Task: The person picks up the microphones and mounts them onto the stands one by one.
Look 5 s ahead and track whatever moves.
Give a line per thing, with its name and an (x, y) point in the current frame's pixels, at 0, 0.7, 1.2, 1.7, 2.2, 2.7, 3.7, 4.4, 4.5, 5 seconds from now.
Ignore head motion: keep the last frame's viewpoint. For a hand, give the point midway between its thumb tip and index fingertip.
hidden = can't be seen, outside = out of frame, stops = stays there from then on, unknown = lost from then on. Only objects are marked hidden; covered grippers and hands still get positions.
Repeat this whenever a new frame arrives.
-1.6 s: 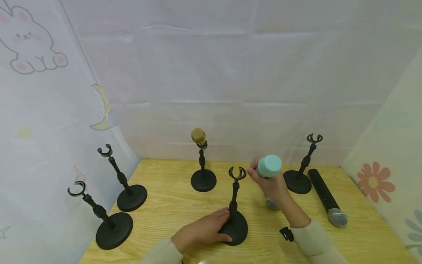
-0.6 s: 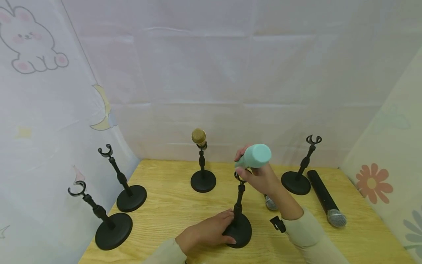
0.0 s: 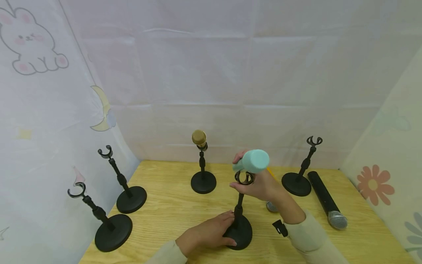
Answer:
light blue microphone: (252, 162) (251, 175) stops
right hand: (237, 174) (236, 178) (236, 180) (237, 179) (237, 179) (257, 180) (243, 209) (240, 213) (240, 213) (243, 221)

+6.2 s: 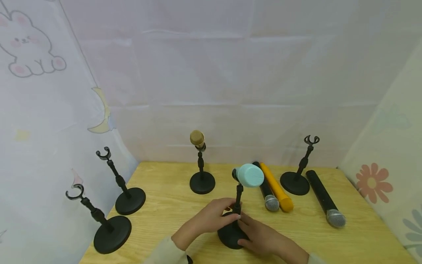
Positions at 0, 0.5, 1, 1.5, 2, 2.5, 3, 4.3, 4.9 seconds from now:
light blue microphone: (249, 175) (248, 175) (249, 175) (248, 176) (248, 176) (247, 176) (248, 178) (242, 194) (242, 194)

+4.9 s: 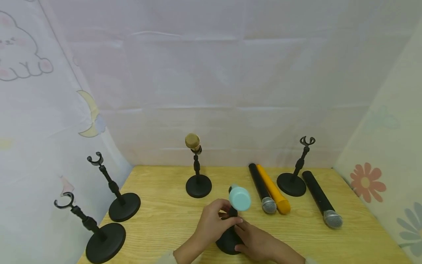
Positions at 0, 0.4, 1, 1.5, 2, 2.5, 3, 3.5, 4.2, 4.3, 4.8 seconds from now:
light blue microphone: (239, 198) (239, 198) (239, 198) (239, 198) (239, 198) (240, 198) (231, 187) (205, 183) (169, 174) (166, 171) (159, 157)
black microphone stand: (233, 221) (232, 221) (232, 221) (232, 220) (232, 220) (233, 219) (226, 210) (206, 205) (178, 199) (175, 196) (168, 183)
left hand: (243, 214) (244, 215) (242, 216) (235, 228) (232, 237) (232, 237) (227, 230) (210, 225) (183, 218) (180, 215) (175, 201)
right hand: (237, 240) (238, 240) (237, 240) (236, 239) (237, 239) (238, 239) (233, 231) (213, 224) (186, 217) (184, 215) (177, 200)

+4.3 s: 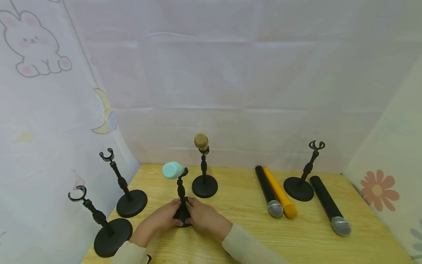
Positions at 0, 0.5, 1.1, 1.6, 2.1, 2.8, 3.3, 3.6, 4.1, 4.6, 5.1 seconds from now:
light blue microphone: (174, 170) (167, 156) (168, 146) (169, 141) stops
black microphone stand: (182, 194) (175, 181) (176, 171) (176, 167) stops
left hand: (186, 214) (181, 199) (182, 189) (181, 184) (176, 187) (152, 202) (146, 203) (142, 203) (136, 204) unknown
right hand: (190, 214) (183, 199) (183, 189) (186, 188) (194, 199) (241, 197) (262, 188) (269, 187) (271, 187) (270, 191) (263, 195)

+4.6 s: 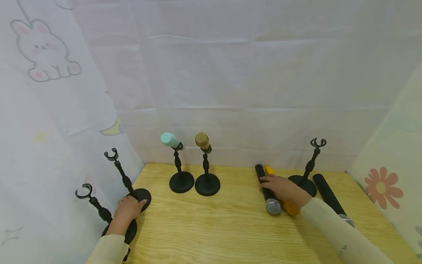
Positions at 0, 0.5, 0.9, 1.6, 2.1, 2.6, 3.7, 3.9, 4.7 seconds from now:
black microphone stand: (127, 182) (127, 182) (128, 182) (134, 184) (140, 187) (150, 192) (169, 201) (176, 203) (195, 207)
black microphone with silver head: (267, 190) (263, 191) (263, 184) stops
right hand: (272, 189) (265, 194) (264, 187) (262, 189) (263, 189) (261, 189) (259, 186) (260, 185) (260, 182)

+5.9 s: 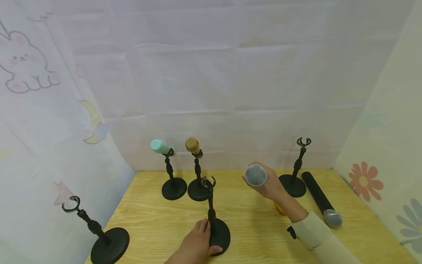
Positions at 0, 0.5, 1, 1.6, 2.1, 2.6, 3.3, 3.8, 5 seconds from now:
black microphone stand: (212, 216) (222, 215) (227, 212) (231, 211) stops
black microphone with silver head: (256, 175) (254, 171) (251, 164) (243, 163) (236, 160) (233, 162) (234, 164) (235, 169) (234, 172)
left hand: (220, 237) (229, 236) (235, 235) (239, 232) stops
right hand: (250, 176) (246, 173) (239, 171) (232, 170) (228, 165) (226, 170) (229, 171) (229, 172) (226, 179)

